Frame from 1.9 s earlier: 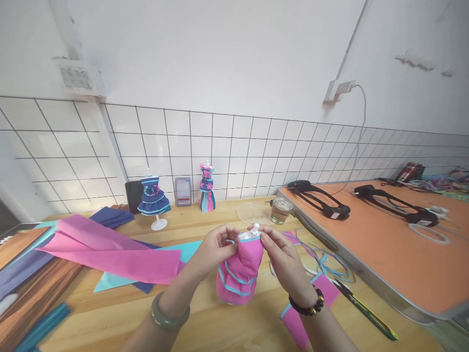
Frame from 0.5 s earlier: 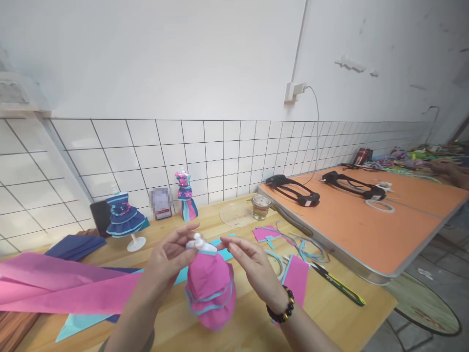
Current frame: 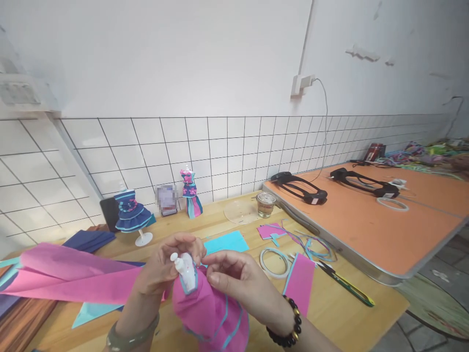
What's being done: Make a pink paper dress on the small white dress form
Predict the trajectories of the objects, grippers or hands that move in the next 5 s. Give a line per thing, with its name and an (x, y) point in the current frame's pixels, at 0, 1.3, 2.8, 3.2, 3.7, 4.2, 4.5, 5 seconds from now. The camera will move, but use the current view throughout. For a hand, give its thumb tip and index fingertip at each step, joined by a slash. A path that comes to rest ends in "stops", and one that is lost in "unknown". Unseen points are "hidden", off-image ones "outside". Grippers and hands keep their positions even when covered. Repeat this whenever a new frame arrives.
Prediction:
pink paper dress on small white dress form: (205, 308) (211, 302) (223, 273) (231, 263) (233, 265) (233, 266) (233, 267) (229, 265)
left hand: (176, 272)/(193, 242) (186, 255)/(194, 235) (219, 244)/(211, 223) (226, 248)/(218, 225) (237, 257)/(224, 222) (223, 257)/(222, 224) (221, 245)/(223, 228) (224, 246)/(225, 233)
right hand: (208, 277)/(201, 266) (215, 270)/(211, 249) (232, 240)/(224, 237) (241, 229)/(230, 228) (239, 243)/(231, 233) (247, 257)/(242, 236) (252, 256)/(253, 245) (242, 275)/(232, 272)

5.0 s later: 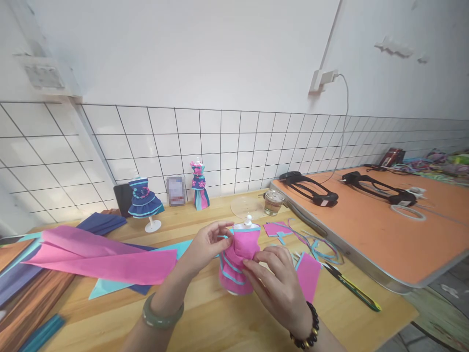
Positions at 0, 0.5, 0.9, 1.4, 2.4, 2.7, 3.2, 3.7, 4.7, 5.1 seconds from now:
pink paper dress on small white dress form: (240, 256) (244, 256) (247, 253) stops
left hand: (235, 237)/(236, 225) (230, 257)/(234, 258) (238, 267)/(255, 266) (244, 263)/(251, 264) (246, 260)/(252, 256) (245, 256)/(252, 257) (251, 257)/(253, 260) (243, 256)/(249, 252) stops
right hand: (253, 267)/(244, 262) (262, 267)/(257, 264) (266, 259)/(259, 255) (265, 259)/(259, 255) (266, 258)/(261, 257) (267, 257)/(262, 256) (261, 254)/(256, 252) (260, 253)/(259, 254) (260, 253)/(255, 254) (257, 254)/(255, 256)

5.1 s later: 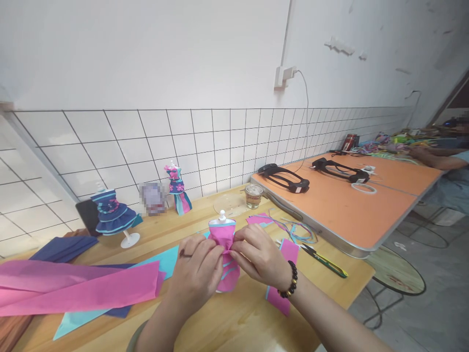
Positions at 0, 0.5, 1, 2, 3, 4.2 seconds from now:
left hand: (218, 255)/(224, 251) (208, 253)/(215, 250) (210, 255)/(215, 255) (212, 256)/(217, 257) (215, 255)/(217, 260) (214, 255)/(215, 262)
right hand: (233, 251)/(232, 253) (234, 252)/(234, 252) (231, 254)/(231, 255) (231, 254)/(230, 255) (237, 251)/(230, 251) (237, 247)/(233, 237)

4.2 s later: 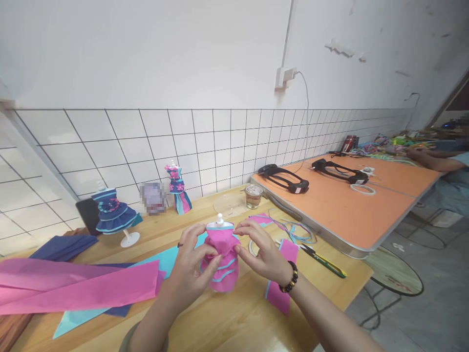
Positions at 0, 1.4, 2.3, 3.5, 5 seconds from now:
left hand: (215, 255)/(216, 261) (215, 255)/(214, 264) (215, 256)/(216, 262) (217, 256)/(220, 263) (214, 255)/(227, 253)
right hand: (237, 247)/(233, 236) (237, 243)/(236, 246) (236, 238)/(234, 231) (220, 229)/(223, 220) (223, 215)/(219, 222)

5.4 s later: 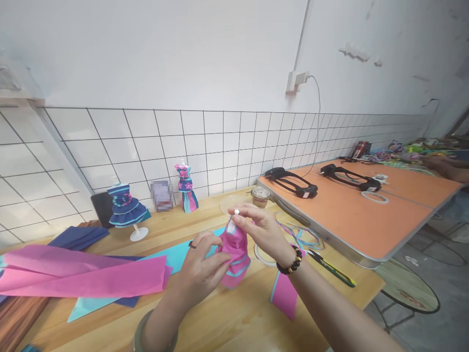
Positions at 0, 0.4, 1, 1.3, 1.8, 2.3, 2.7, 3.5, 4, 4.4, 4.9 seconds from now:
left hand: (225, 255)/(233, 258) (225, 252)/(238, 253) (230, 253)/(240, 254) (228, 254)/(237, 252) (226, 247)/(233, 242) (225, 244)/(229, 247) (224, 244)/(227, 248) (223, 247)/(232, 236) (224, 248)/(231, 235) (222, 248)/(229, 234) (222, 247)/(223, 240)
right hand: (233, 217)/(228, 215) (249, 219)/(245, 201) (246, 242)/(242, 244) (246, 241)/(242, 244) (242, 243)/(239, 241) (242, 242)/(238, 244) (241, 242)/(235, 242) (239, 245)/(236, 246) (241, 244)/(238, 246) (246, 243)/(241, 244) (245, 242)/(242, 247)

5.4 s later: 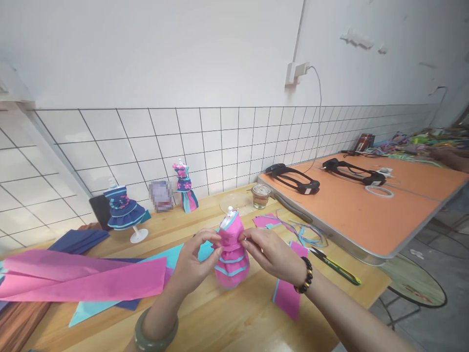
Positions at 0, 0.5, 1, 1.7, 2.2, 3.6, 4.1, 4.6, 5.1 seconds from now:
left hand: (220, 249)/(222, 243) (219, 249)/(221, 246) (220, 249)/(222, 248) (219, 250)/(222, 249) (222, 250)/(224, 246) (225, 254)/(225, 247) (235, 238)/(221, 219) (231, 229)/(222, 211) (232, 228)/(228, 206)
right hand: (244, 243)/(241, 247) (250, 240)/(245, 241) (251, 241)/(248, 241) (250, 239)/(248, 241) (241, 246)/(241, 249) (246, 240)/(240, 219) (247, 240)/(241, 221) (245, 221)/(237, 215) (242, 220)/(238, 209)

